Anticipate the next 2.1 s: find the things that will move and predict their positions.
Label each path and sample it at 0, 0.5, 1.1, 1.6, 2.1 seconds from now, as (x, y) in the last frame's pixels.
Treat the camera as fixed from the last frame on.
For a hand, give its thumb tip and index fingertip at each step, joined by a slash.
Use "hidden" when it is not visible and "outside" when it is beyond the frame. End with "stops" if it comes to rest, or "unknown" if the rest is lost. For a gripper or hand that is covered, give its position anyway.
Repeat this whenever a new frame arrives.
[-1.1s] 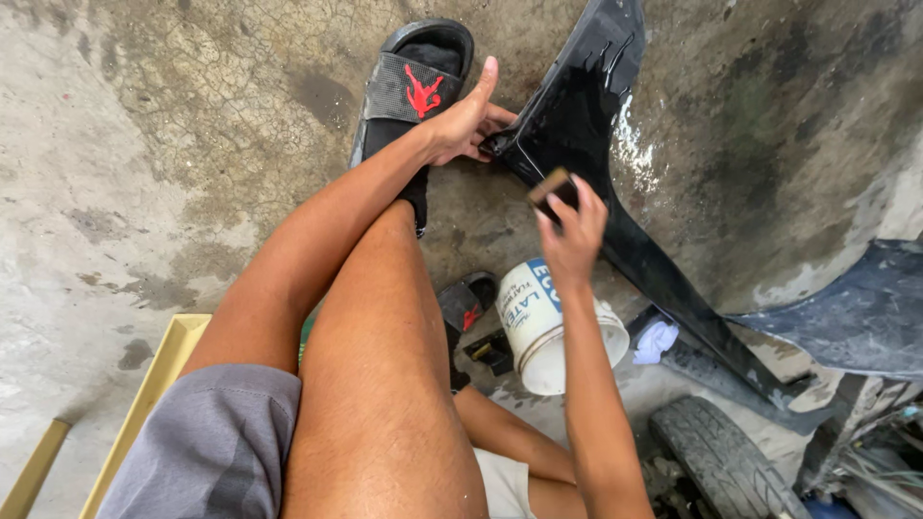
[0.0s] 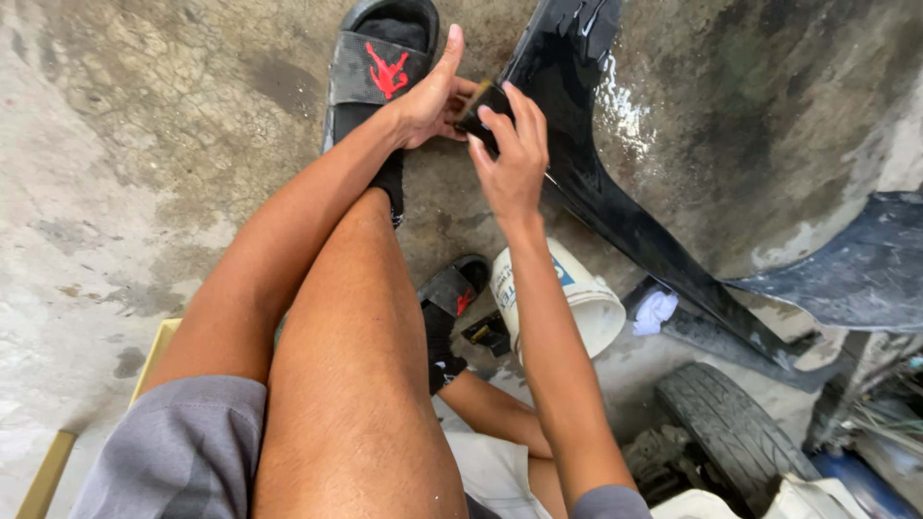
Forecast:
black and tan sanding block: (485, 114) (530, 174) (524, 160) (583, 202) (564, 186)
right hand: (482, 152)/(493, 125) (516, 191)/(531, 172) (514, 180)/(527, 158) (558, 211)/(574, 193) (545, 199)/(564, 182)

